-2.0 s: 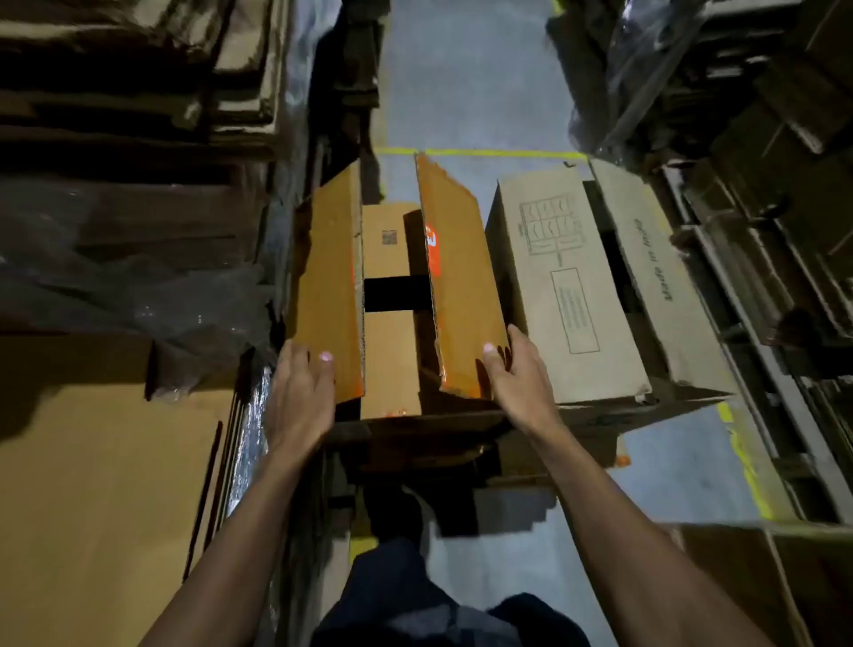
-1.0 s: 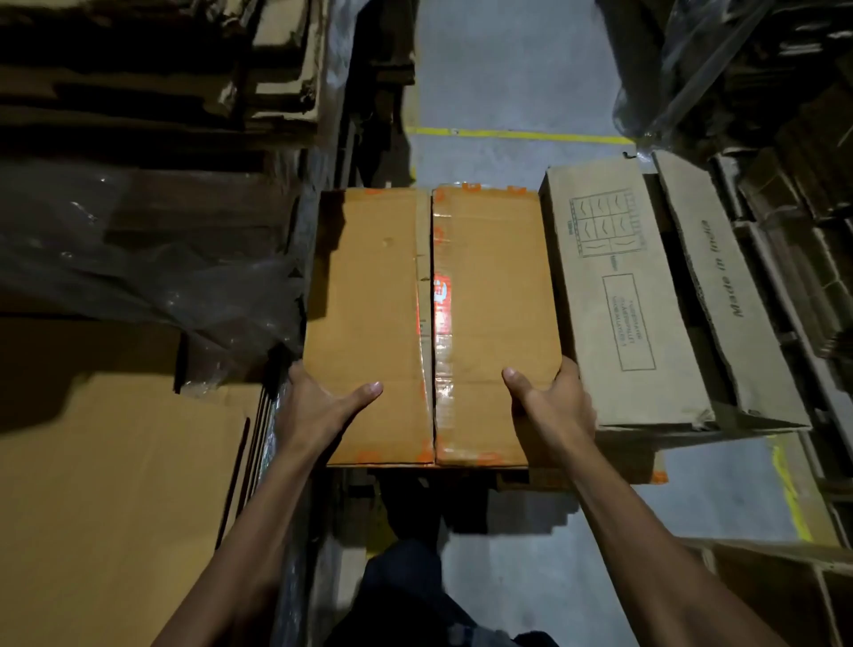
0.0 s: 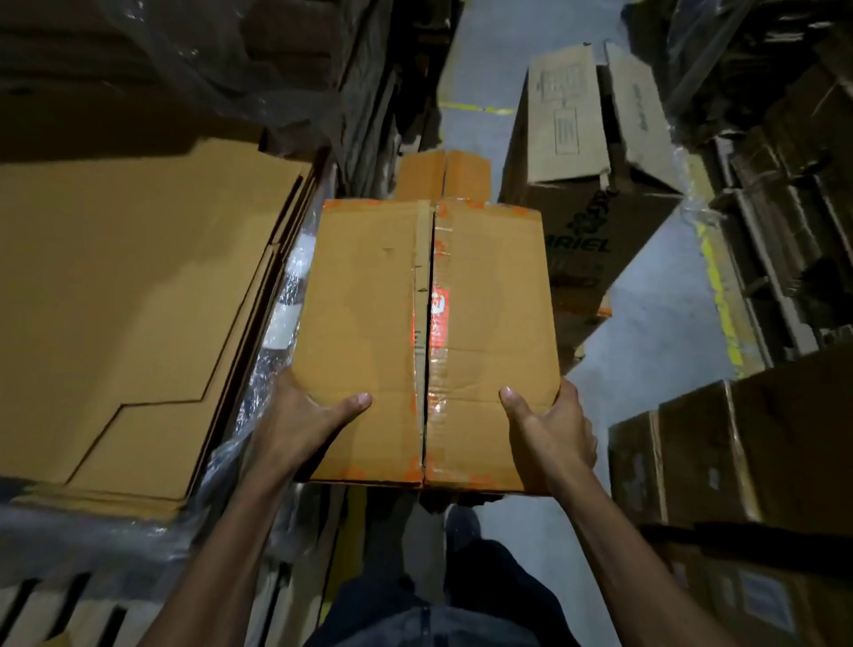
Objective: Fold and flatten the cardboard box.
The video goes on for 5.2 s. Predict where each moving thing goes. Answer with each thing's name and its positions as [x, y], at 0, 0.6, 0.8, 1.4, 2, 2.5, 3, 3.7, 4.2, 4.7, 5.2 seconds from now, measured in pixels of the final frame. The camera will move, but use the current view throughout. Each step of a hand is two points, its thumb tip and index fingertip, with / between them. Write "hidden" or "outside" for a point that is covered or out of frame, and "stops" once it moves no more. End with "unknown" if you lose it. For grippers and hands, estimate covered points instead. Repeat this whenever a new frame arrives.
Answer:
brown cardboard box with orange tape: [429, 341] [479, 536] [492, 543] [511, 530] [495, 531] [494, 542] [494, 543] outside [475, 617] [475, 606] [477, 609]
left hand: [374, 396]/[315, 361] [424, 572]/[378, 516] [450, 565]/[409, 521] [473, 543]/[441, 508] [458, 545]/[438, 505] [438, 607]/[434, 542] [432, 584]/[436, 535] [438, 580]/[434, 540] outside/[423, 572] [412, 622]/[426, 566] [423, 615]/[426, 560]
right hand: [507, 386]/[550, 378] [537, 601]/[571, 613] [538, 599]/[565, 611] [540, 580]/[567, 591] [521, 574]/[553, 577] [492, 633]/[535, 600] [493, 630]/[536, 599] outside/[568, 628] [540, 594]/[566, 574] outside/[536, 640] outside/[543, 639]

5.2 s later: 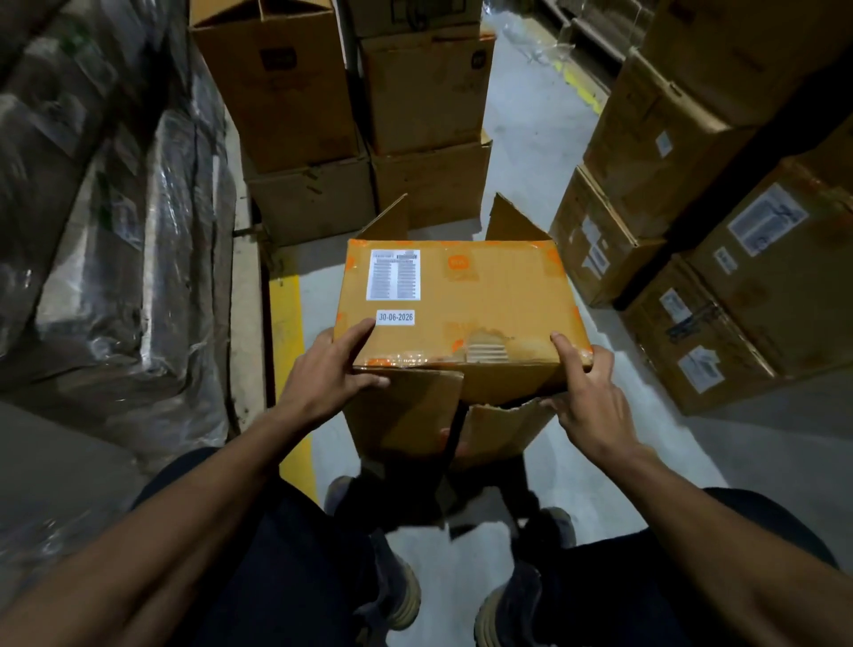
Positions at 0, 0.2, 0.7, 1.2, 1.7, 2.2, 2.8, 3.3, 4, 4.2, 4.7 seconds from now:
brown cardboard box with orange tape: [460, 340] [460, 349] [469, 332] [473, 331] [461, 352] [463, 376] [465, 367] [431, 367] [457, 370] stops
left hand: [389, 376]/[369, 313] [387, 302]/[358, 252] [393, 230]/[354, 226] [386, 259]/[375, 282] [387, 283]/[373, 311] [383, 333]/[368, 347] [477, 369]/[457, 361] [374, 364]/[354, 352] [386, 385]/[365, 386] [384, 385]/[370, 388] [377, 387]/[357, 398]
right hand: [549, 398]/[557, 330] [556, 348]/[581, 271] [565, 261]/[587, 265] [573, 298]/[565, 327] [526, 328]/[541, 342] [518, 344]/[548, 343] [519, 373]/[539, 354] [511, 384]/[531, 362] [496, 377]/[544, 366] [461, 378]/[490, 339] [529, 355]/[524, 316]

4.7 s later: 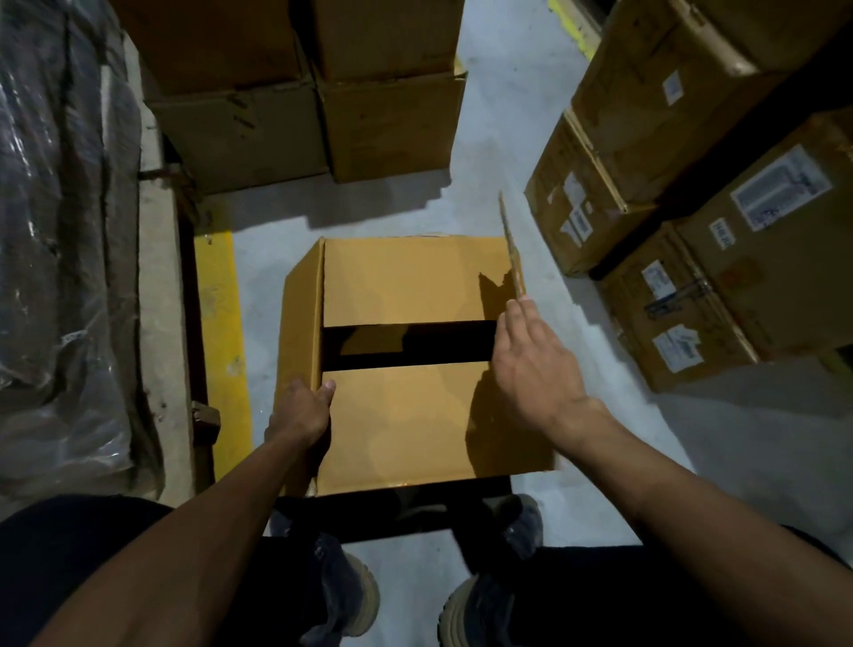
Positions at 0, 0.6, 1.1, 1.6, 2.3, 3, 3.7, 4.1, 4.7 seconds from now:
brown cardboard box with orange tape: [424, 358] [426, 364] [431, 332] [434, 333] [430, 370] [426, 381] [424, 369] [428, 342] [424, 368]
left hand: [327, 379]/[304, 390] [318, 380]/[299, 381] [357, 340]/[336, 310] [409, 319]/[388, 338] [419, 485]/[402, 457] [433, 434]/[408, 443] [412, 255]/[415, 258] [433, 241]/[424, 196] [427, 262]/[421, 233]
right hand: [512, 352]/[507, 302] [531, 358]/[582, 343] [537, 340]/[541, 357] [560, 366]/[554, 373] [524, 415]/[547, 376] [525, 423]/[555, 395] [525, 340]/[535, 330] stops

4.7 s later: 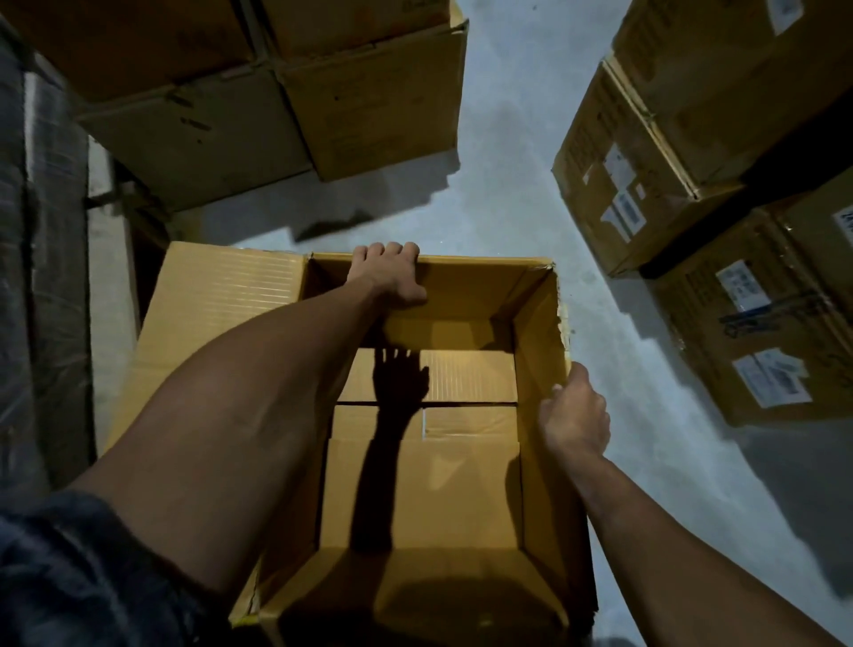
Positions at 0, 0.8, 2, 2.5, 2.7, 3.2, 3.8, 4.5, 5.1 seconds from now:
brown cardboard box with orange tape: [426, 434] [426, 423] [464, 480] [441, 424] [447, 421] [443, 418] [434, 406] [487, 433] [603, 534]
left hand: [423, 293]/[415, 252] [287, 463]/[264, 457] [288, 486]/[260, 404] [512, 555]/[513, 482] [510, 552]/[506, 498] [518, 573]/[489, 559] [467, 380]/[450, 333] [283, 376]/[176, 255] [347, 646]/[416, 542]
right hand: [556, 392]/[569, 372] [552, 450]/[570, 442] [702, 530]/[700, 548] [718, 493]/[704, 489] [716, 488]/[716, 485] [713, 486]/[730, 489] [702, 470]/[711, 445] [772, 447]/[793, 462] [793, 433]/[780, 408]

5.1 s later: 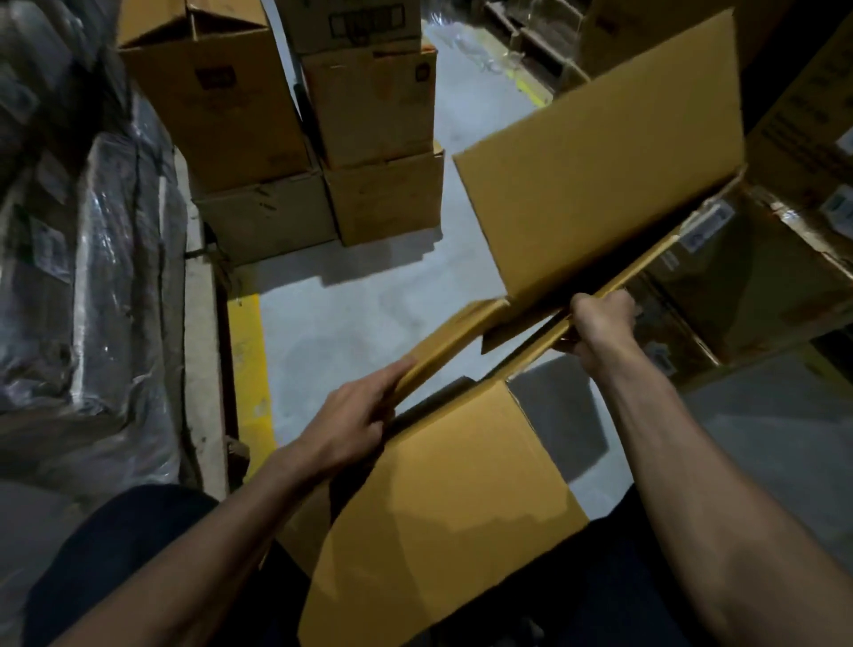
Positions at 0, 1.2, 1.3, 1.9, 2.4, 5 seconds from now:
brown cardboard box with orange tape: [500, 354] [404, 49] outside hidden hidden hidden
left hand: [386, 414]/[419, 355] [389, 216]/[370, 204] [382, 119]/[355, 95] outside outside unknown
right hand: [574, 308]/[570, 301] [507, 321]/[534, 313] [536, 306]/[567, 312] outside outside outside

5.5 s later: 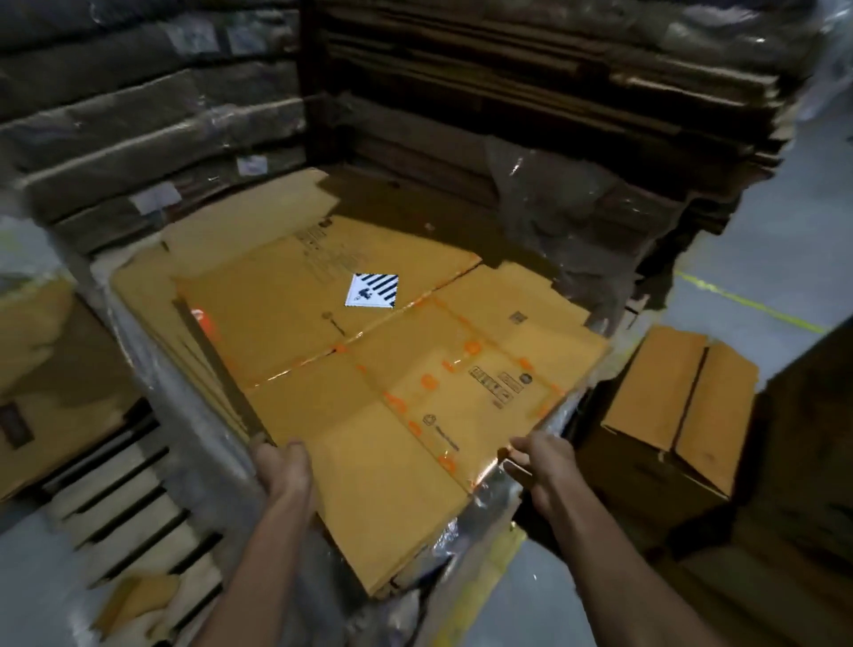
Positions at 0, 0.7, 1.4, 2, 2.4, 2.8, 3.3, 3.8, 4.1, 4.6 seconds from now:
brown cardboard box with orange tape: [386, 354] [377, 290] [388, 284] [454, 316] stops
beige Ariel cardboard box: [806, 427] [806, 427] [806, 427] [806, 427] outside [824, 445] [828, 454] [850, 530] [797, 606] outside
left hand: [288, 445]/[274, 434] [340, 401]/[297, 394] [363, 390]/[337, 383] [682, 428]/[665, 408] outside outside outside outside outside/[843, 573] outside
right hand: [513, 451]/[508, 439] [454, 363]/[464, 359] [483, 359]/[483, 357] [787, 512]/[805, 516] outside outside outside outside outside outside

